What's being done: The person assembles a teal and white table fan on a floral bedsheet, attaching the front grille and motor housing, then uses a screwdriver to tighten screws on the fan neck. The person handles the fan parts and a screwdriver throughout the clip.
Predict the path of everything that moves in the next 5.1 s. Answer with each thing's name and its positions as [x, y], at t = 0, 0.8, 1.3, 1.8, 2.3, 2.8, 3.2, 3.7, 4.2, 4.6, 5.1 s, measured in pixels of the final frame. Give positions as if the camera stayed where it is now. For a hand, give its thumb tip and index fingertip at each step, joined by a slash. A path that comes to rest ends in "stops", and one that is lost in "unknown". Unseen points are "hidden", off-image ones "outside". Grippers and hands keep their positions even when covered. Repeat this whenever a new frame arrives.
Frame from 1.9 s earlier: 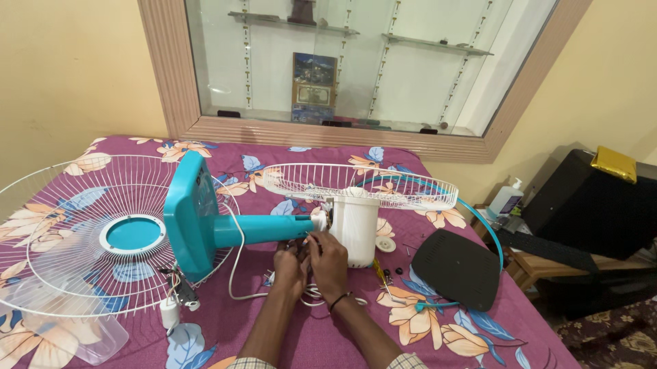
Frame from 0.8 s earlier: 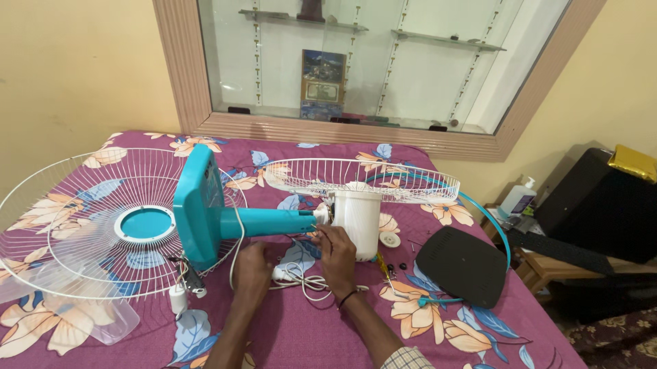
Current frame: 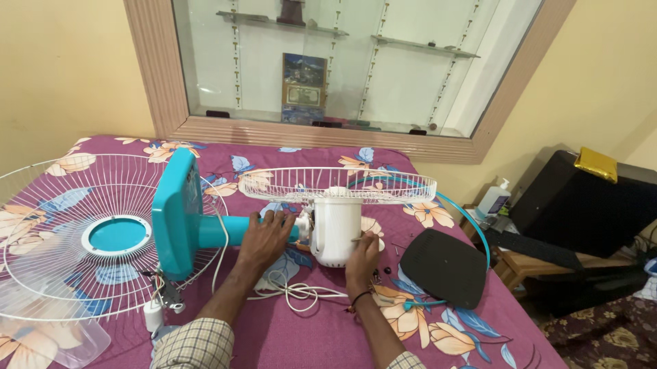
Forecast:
small metal screw: hidden hidden hidden hidden [299, 246] [293, 258] [302, 251] [301, 251] [295, 248] stops
left hand: [280, 231]/[288, 214] [283, 257]/[287, 219] [283, 259]/[288, 214] [286, 254]/[288, 218] [287, 251]/[289, 220] [284, 242]/[287, 219] [288, 247]/[290, 218] stops
right hand: [370, 233]/[358, 241] [376, 228]/[363, 233] [376, 226]/[363, 230] [318, 236]/[321, 234] [304, 249]/[304, 242] [303, 257]/[291, 261] [311, 250]/[299, 247] [310, 250]/[296, 249] [296, 254]/[295, 248] [293, 250]/[294, 251] [290, 247]/[292, 250]

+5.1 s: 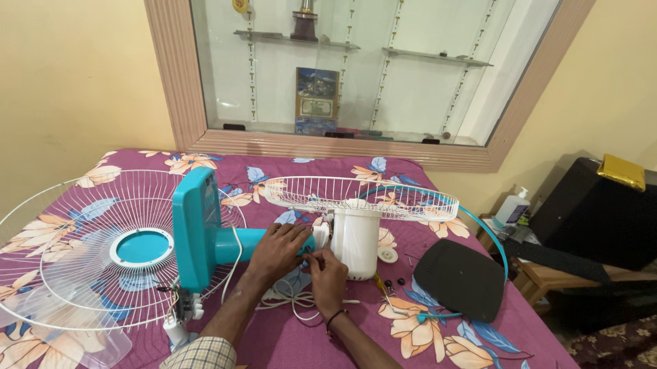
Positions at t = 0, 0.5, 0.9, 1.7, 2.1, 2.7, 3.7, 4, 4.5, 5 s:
left hand: [306, 258]/[307, 230] [305, 261]/[307, 230] [304, 258]/[308, 229] [302, 257]/[308, 230] [304, 254]/[308, 230] [303, 257]/[307, 228] [271, 275]/[275, 273] [276, 276]/[275, 272] [268, 263]/[274, 264] [278, 267]/[276, 270]
right hand: [307, 255]/[309, 259] [305, 258]/[311, 258] [310, 266]/[310, 257] [312, 269]/[311, 251] [310, 271]/[310, 257] [313, 271]/[312, 260] [304, 271]/[310, 250] [304, 270]/[311, 249] [308, 265]/[311, 246] [309, 262]/[312, 242]

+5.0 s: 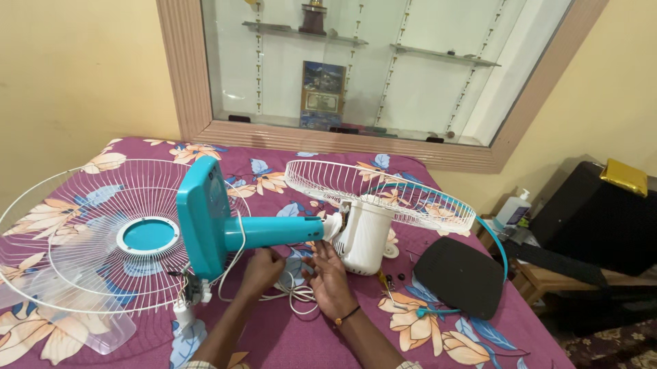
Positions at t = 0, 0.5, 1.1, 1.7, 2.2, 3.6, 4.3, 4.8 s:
left hand: [283, 259]/[281, 261] [305, 248]/[303, 249] [307, 209]/[303, 206] [314, 219]/[310, 214] [297, 253]/[297, 253] [308, 240]/[311, 238] stops
right hand: [314, 255]/[317, 235] [315, 254]/[319, 236] [315, 254]/[319, 235] [314, 257]/[314, 241] [314, 253]/[313, 238] [318, 253]/[317, 241] [327, 249]/[320, 244] [330, 247]/[325, 243]

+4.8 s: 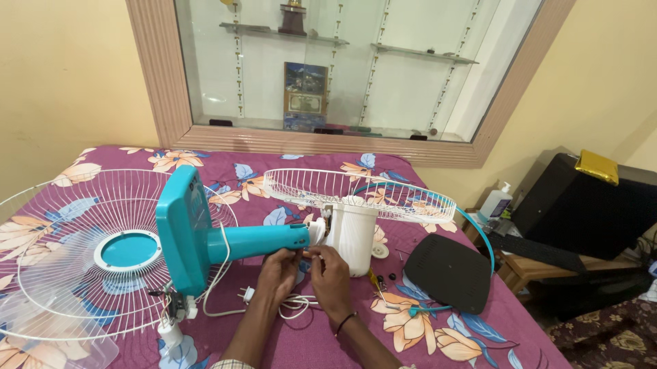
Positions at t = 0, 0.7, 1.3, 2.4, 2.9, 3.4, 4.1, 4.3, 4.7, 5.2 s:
yellow screwdriver: [374, 281] [374, 281] [374, 281] [374, 281] [374, 281] [374, 281] [385, 296] [395, 300] [399, 275] [331, 262]
left hand: [293, 251]/[291, 244] [296, 244]/[294, 237] [295, 240]/[299, 237] [283, 237]/[291, 234] stops
right hand: [316, 255]/[310, 251] [304, 268]/[314, 237] [301, 269]/[312, 237] [328, 269]/[325, 264] [386, 266]/[385, 260] [374, 269]/[365, 253] [380, 279]/[377, 277] [389, 279]/[391, 278] [409, 261]/[413, 264] [343, 269]/[354, 268]

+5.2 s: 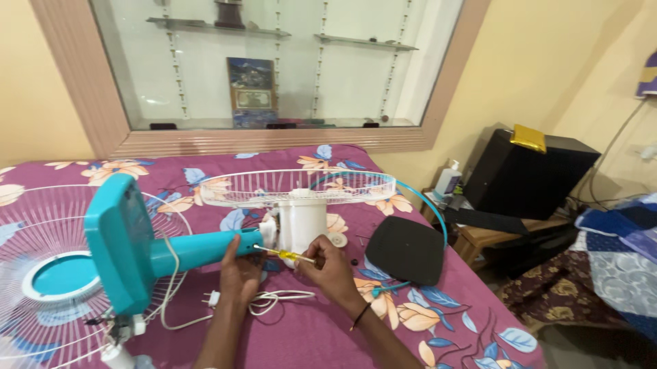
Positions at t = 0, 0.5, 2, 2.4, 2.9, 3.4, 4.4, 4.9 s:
yellow screwdriver: [286, 254] [277, 263] [274, 269] [268, 268] [267, 270] [289, 254] [271, 262] [271, 263]
right hand: [299, 260]/[310, 258] [283, 273]/[292, 275] [277, 282]/[288, 282] [269, 282]/[278, 279] [277, 276]/[273, 278] [292, 267]/[292, 257] [278, 277]/[281, 263] [277, 278]/[280, 262]

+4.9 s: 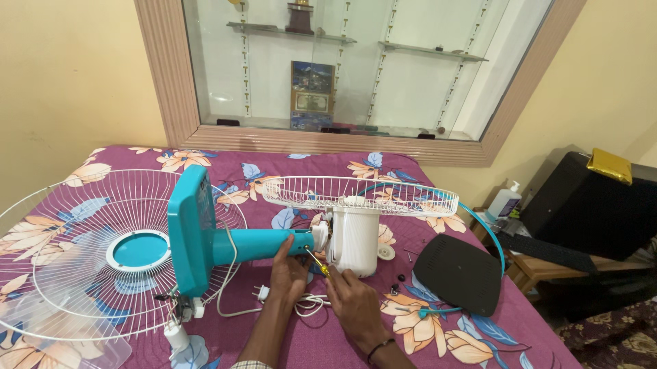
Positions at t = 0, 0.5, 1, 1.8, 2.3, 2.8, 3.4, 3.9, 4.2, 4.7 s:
right hand: [327, 283]/[330, 267] [327, 282]/[331, 266] [329, 273]/[323, 278] [329, 281]/[331, 265] [326, 278]/[330, 264] [325, 274]/[311, 276] [330, 274]/[313, 278] [326, 279]/[321, 270] [326, 283]/[328, 264] [326, 282]/[329, 261]

